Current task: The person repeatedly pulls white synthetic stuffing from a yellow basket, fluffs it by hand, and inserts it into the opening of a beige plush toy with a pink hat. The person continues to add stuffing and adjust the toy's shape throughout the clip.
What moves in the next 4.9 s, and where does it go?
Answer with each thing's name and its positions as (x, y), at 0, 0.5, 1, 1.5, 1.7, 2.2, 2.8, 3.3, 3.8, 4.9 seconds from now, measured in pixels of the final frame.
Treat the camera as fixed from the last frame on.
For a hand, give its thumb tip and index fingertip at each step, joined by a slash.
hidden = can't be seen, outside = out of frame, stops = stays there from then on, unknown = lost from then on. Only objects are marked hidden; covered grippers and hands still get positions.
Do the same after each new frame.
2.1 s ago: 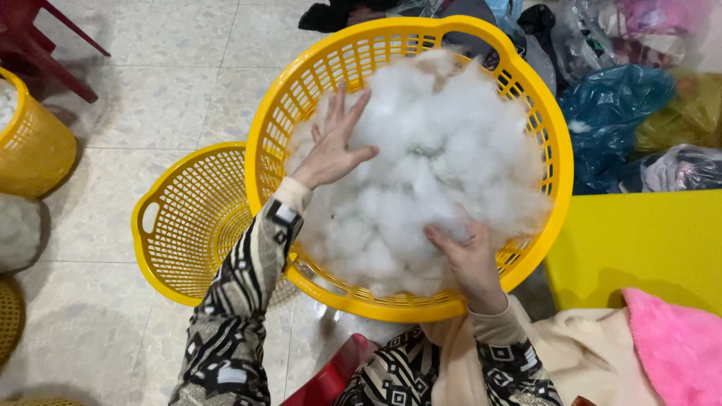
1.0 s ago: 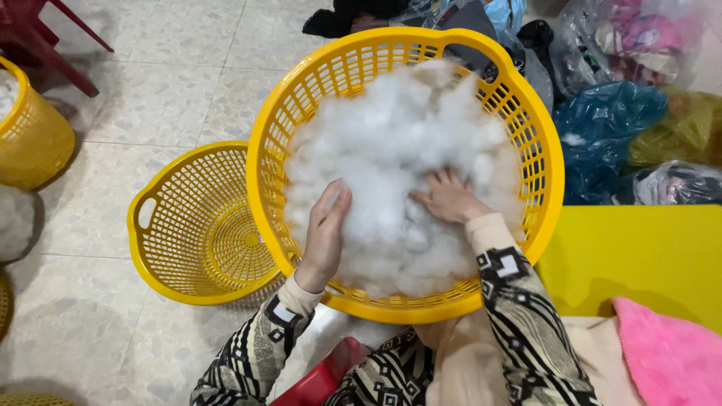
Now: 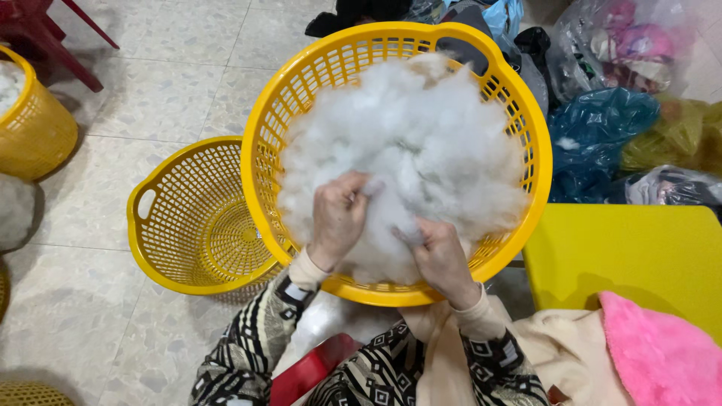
clump of white stuffing: (389, 214) (428, 221) (429, 223) (463, 226) (464, 229) (469, 222) (560, 255) outside outside (589, 267)
left hand: (359, 192)/(372, 178) (415, 178)/(404, 142) (402, 230)/(401, 208) (344, 129)/(335, 124) (360, 128)/(343, 91) (416, 191)/(412, 150) (570, 302)/(570, 232) outside outside (599, 266)/(599, 233)
right hand: (401, 234)/(399, 223) (419, 239)/(424, 213) (419, 228)/(423, 217) (445, 226)/(454, 223) (447, 226)/(458, 222) (449, 221)/(456, 210) (604, 260)/(590, 239) outside outside (608, 291)/(620, 261)

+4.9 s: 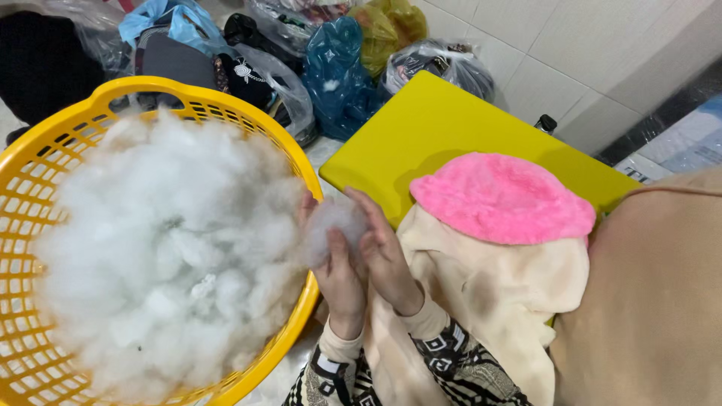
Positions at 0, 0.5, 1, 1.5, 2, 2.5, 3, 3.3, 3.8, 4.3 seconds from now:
clump of white stuffing: (334, 229) (364, 217) (252, 213) hidden hidden hidden hidden hidden hidden hidden
beige plush toy with pink hat: (479, 288) (479, 288) (479, 288) (479, 288) (440, 287) (448, 274) (438, 283) (439, 269) (448, 241) (445, 255)
left hand: (330, 229)/(316, 200) (225, 212)/(215, 168) (234, 242)/(231, 197) (253, 258)/(233, 207) (376, 369)/(382, 342) (410, 332)/(390, 269) (426, 247)/(399, 203) (430, 194)/(424, 185) (447, 135)/(431, 135) (424, 220)/(423, 205)
right hand: (361, 232)/(354, 200) (367, 204)/(368, 189) (259, 228)/(261, 219) (369, 249)/(349, 206) (425, 383)/(417, 333) (424, 378)/(426, 356) (464, 268)/(509, 240) (509, 225)/(510, 215) (555, 142)/(549, 145) (487, 237)/(489, 228)

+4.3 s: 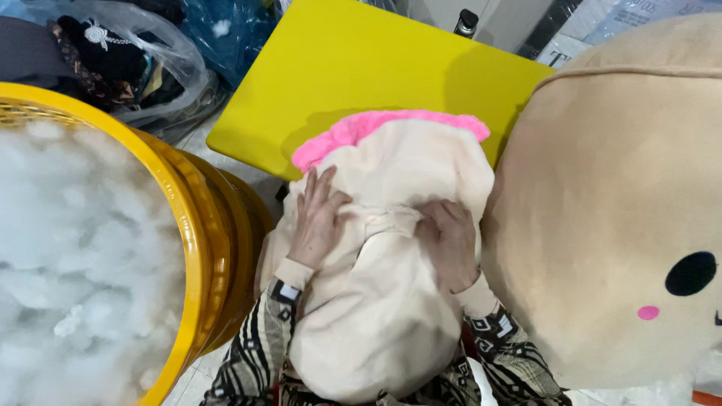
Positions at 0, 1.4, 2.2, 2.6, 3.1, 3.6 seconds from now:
beige plush toy with pink hat: (386, 242) (371, 228) (359, 274) (355, 276) (350, 284) (357, 275)
left hand: (351, 215)/(345, 199) (335, 169)/(302, 128) (361, 280)/(344, 235) (363, 291)/(322, 230) (351, 263)/(318, 221) (357, 275)/(325, 208)
right hand: (421, 223)/(422, 213) (418, 179)/(441, 140) (390, 281)/(383, 261) (369, 263)/(359, 227) (355, 257)/(361, 220) (368, 236)/(370, 219)

